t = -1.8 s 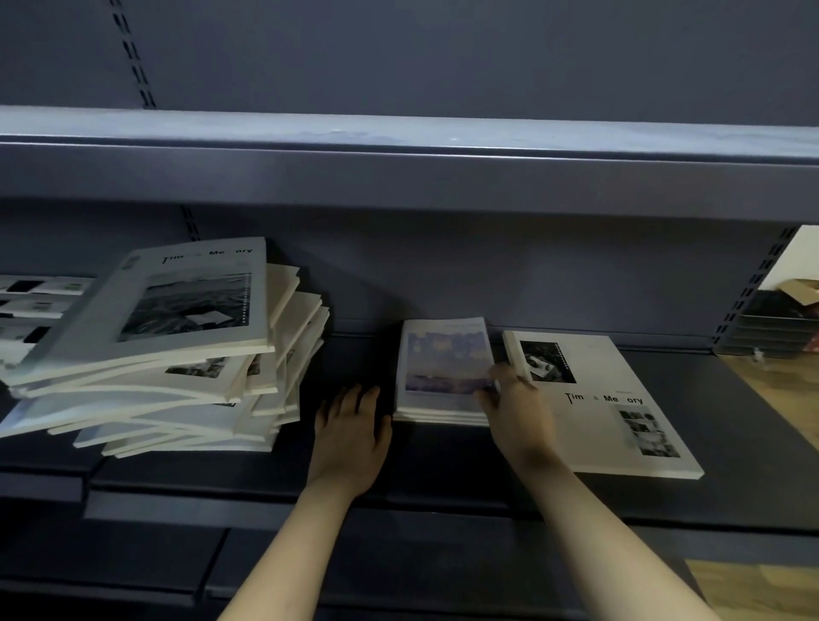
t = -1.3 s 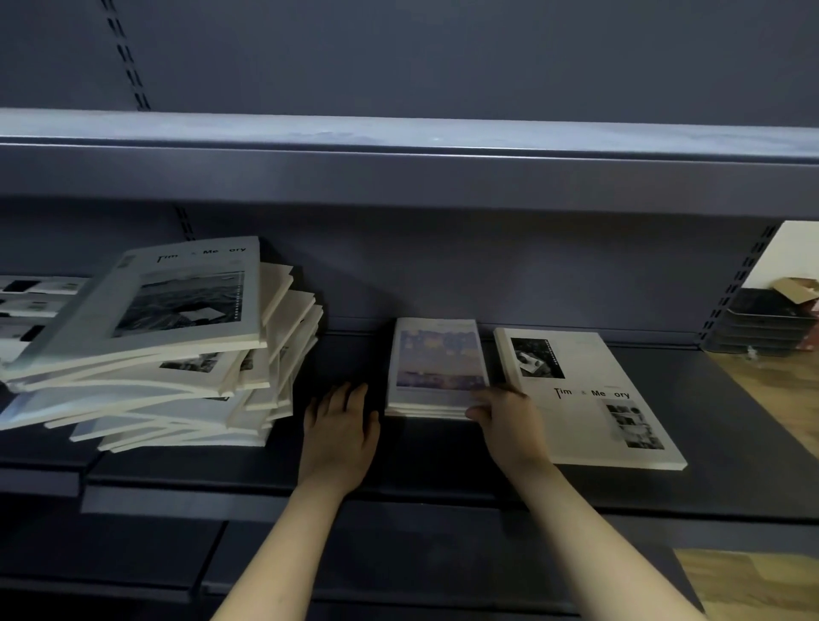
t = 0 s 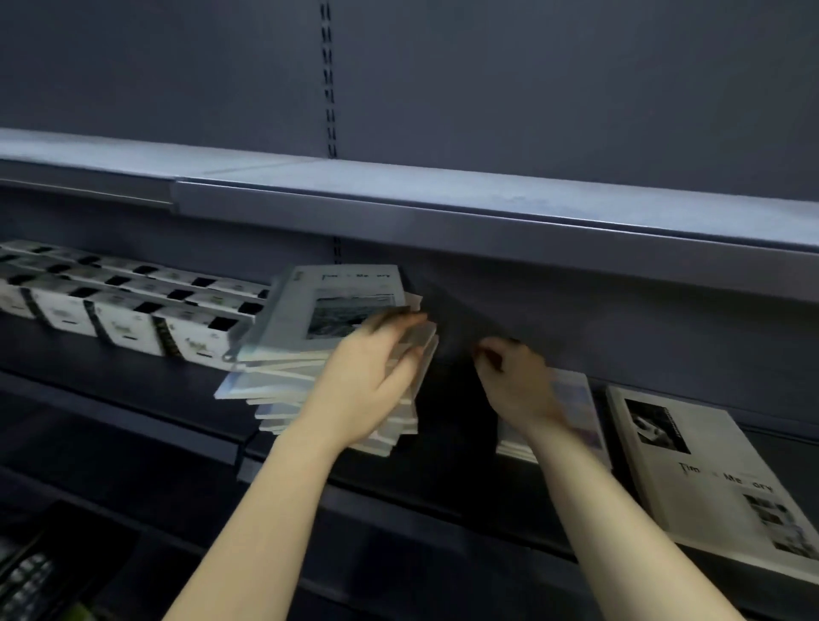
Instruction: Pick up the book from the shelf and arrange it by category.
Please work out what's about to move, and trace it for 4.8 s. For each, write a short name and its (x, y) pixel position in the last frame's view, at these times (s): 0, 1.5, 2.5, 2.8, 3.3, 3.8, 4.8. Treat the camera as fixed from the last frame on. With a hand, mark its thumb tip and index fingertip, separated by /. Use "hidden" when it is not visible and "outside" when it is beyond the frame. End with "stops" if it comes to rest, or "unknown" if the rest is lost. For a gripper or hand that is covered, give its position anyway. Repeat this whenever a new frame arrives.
white Time & Memory book with seascape photo: (326, 310) (350, 312) (592, 367) (674, 424) (702, 475) (705, 473) (710, 475)
left hand: (417, 347)/(426, 315) (256, 318)/(269, 299) (537, 400)/(529, 367) (617, 461)/(609, 426) (588, 482)/(584, 446) (586, 481)/(579, 443) (579, 485)/(572, 450)
right hand: (478, 356)/(467, 354) (388, 330)/(395, 317) (679, 418)/(679, 395) (793, 488)/(776, 464) outside/(810, 547) outside (770, 557)/(804, 546)

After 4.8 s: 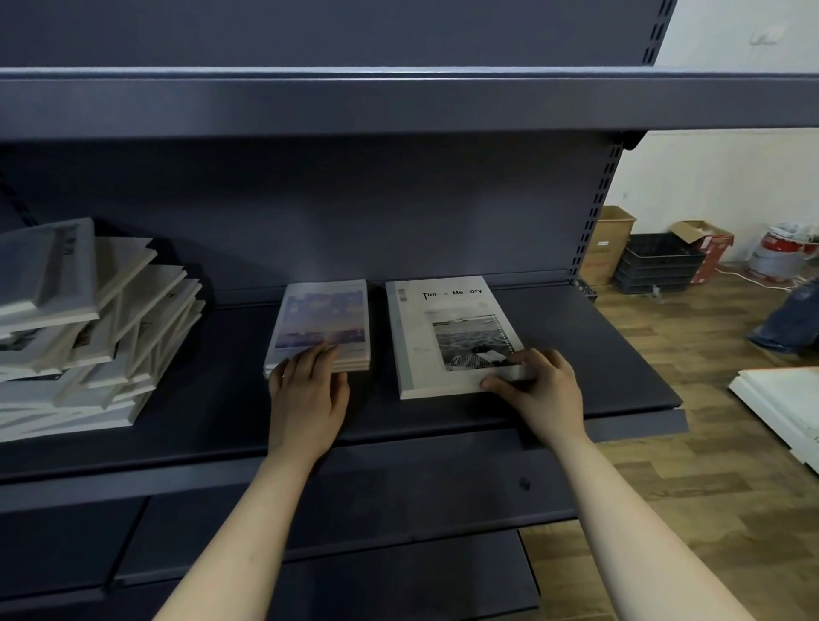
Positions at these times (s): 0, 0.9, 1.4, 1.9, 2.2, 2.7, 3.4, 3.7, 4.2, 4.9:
small blue Weather book: (22, 269) (22, 269) (22, 269) (30, 283) (21, 288) outside (205, 252) (253, 265) (317, 325) (310, 324)
left hand: (338, 380)/(331, 352) (294, 361)/(292, 334) outside/(11, 278) outside outside outside (90, 291)/(86, 270) (175, 314)/(171, 291) (224, 375)/(230, 354) (225, 380)/(230, 362)
right hand: (483, 382)/(508, 364) (466, 331)/(470, 321) (269, 315)/(268, 308) (187, 320)/(174, 312) (205, 322)/(190, 316) (204, 334)/(197, 324) (213, 290)/(234, 280) (279, 306)/(283, 285) (341, 330)/(342, 326) (329, 355)/(345, 341)

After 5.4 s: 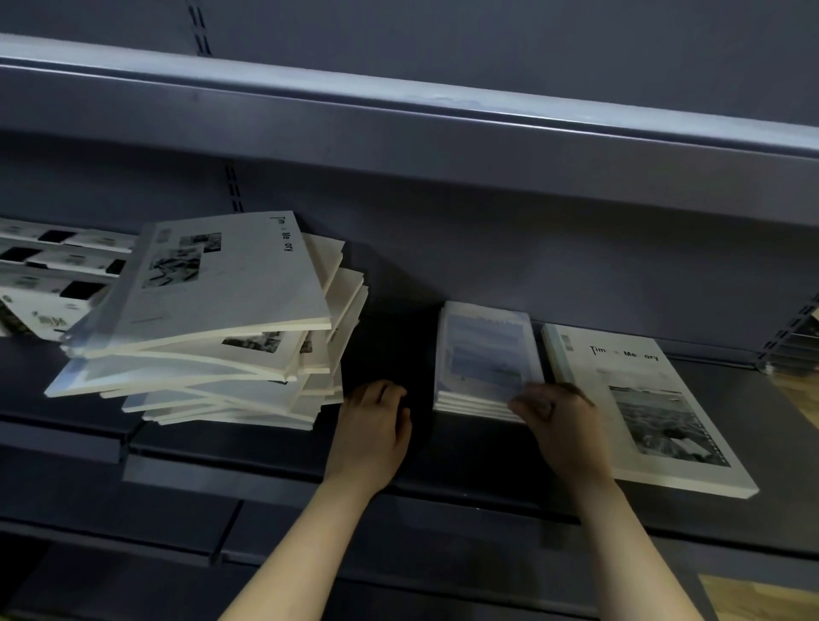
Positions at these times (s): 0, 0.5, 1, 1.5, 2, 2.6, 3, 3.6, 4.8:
white Time & Memory book with small photo collage: (209, 280) (209, 280) (209, 280) (209, 280) (219, 273) (209, 270) (271, 279) (456, 306) (653, 411)
left hand: (402, 409)/(403, 391) (402, 407)/(404, 390) (414, 412)/(422, 384) (252, 316)/(258, 295) (183, 294)/(109, 290) (138, 283)/(107, 279) (178, 280)/(170, 244) (384, 322)/(376, 293) (467, 428)/(449, 378)
right hand: (513, 406)/(517, 399) (528, 410)/(523, 391) (521, 418)/(519, 382) (464, 362)/(453, 351) (404, 359)/(390, 344) (396, 363)/(385, 344) (394, 337)/(382, 335) (498, 363)/(508, 343) (714, 437)/(740, 450)

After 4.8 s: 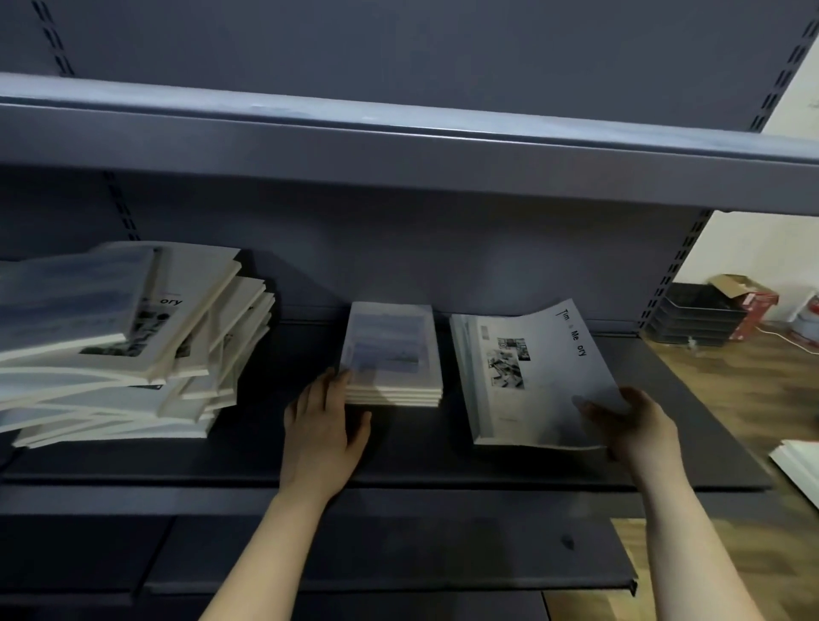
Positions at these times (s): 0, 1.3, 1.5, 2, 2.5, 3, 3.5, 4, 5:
small blue One Day book: (64, 302) (64, 302) (64, 302) (64, 302) (64, 302) (64, 302) (64, 302) (98, 304) (261, 282)
left hand: (363, 415)/(345, 370) (366, 419)/(346, 378) (365, 419)/(346, 378) (365, 419)/(348, 380) (366, 419)/(350, 377) (325, 374)/(316, 333) (12, 316)/(22, 287) outside (153, 309)/(134, 274)
right hand: (579, 395)/(602, 404) (555, 435)/(579, 415) (557, 435)/(577, 411) (556, 440)/(576, 409) (565, 430)/(577, 410) (449, 372)/(449, 354) (299, 356)/(298, 341) (247, 348)/(246, 330) (262, 308)/(284, 307)

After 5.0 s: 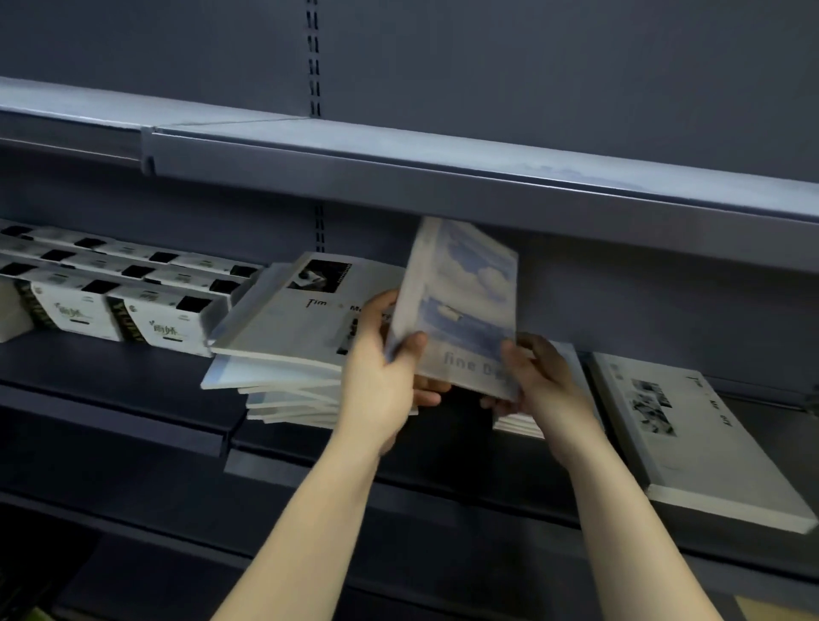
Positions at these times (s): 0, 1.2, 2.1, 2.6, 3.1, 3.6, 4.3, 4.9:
small blue One Day book: (457, 307) (557, 386) (556, 377) (549, 374) stops
white Time & Memory book with two corner photos: (320, 311) (320, 311) (320, 311) (320, 311) (320, 311) (320, 311) (334, 314) (428, 332)
left hand: (418, 328)/(405, 295) (480, 427)/(465, 397) (474, 431)/(459, 404) (474, 431)/(459, 402) (492, 430)/(486, 398) (428, 355)/(433, 327) (315, 333)/(261, 307) (368, 319)/(363, 284)
right hand: (502, 338)/(497, 336) (598, 409)/(615, 412) (580, 432)/(584, 414) (575, 428)/(578, 415) (577, 416)/(576, 421) (512, 400)/(506, 392) (451, 412)/(448, 395) (488, 424)/(476, 411)

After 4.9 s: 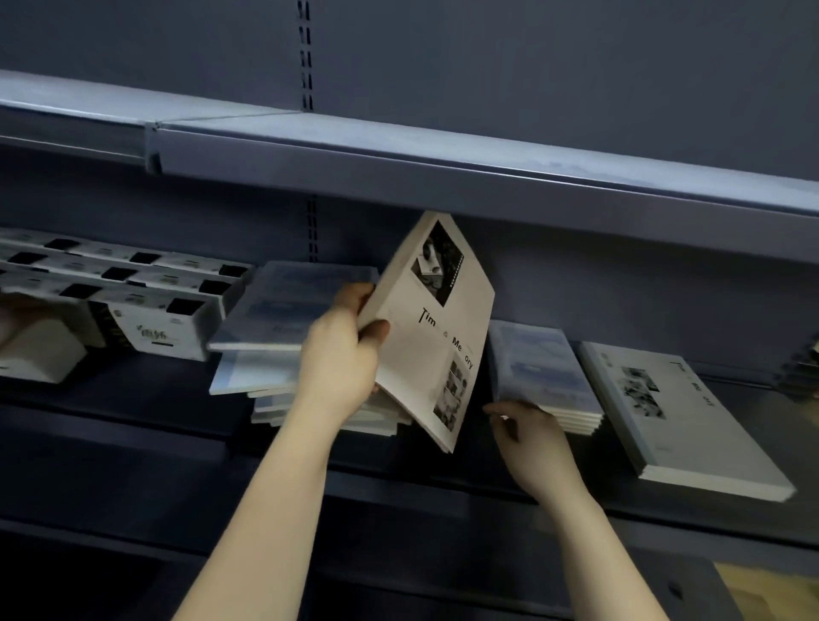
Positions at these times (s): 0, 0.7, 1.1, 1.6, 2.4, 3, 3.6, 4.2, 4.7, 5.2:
white Time & Memory book with two corner photos: (433, 328) (557, 352) (610, 383) (710, 421) (690, 408) (702, 416) (703, 416) (706, 417) (717, 419) (717, 419)
left hand: (378, 318)/(371, 282) (502, 377)/(497, 341) (561, 419)/(536, 383) (524, 426)/(512, 397) (511, 419)/(493, 388) (509, 419)/(491, 390) (509, 421)/(491, 391) (511, 421)/(492, 392) (513, 425)/(497, 395) (479, 364)/(472, 331)
right hand: (494, 416)/(481, 404) (589, 415)/(585, 407) (660, 438)/(651, 424) (776, 460)/(766, 453) (756, 443)/(777, 455) (719, 467)/(739, 448) (717, 484)/(750, 440) (719, 490)/(750, 439) (710, 466)/(742, 436) (633, 424)/(632, 402)

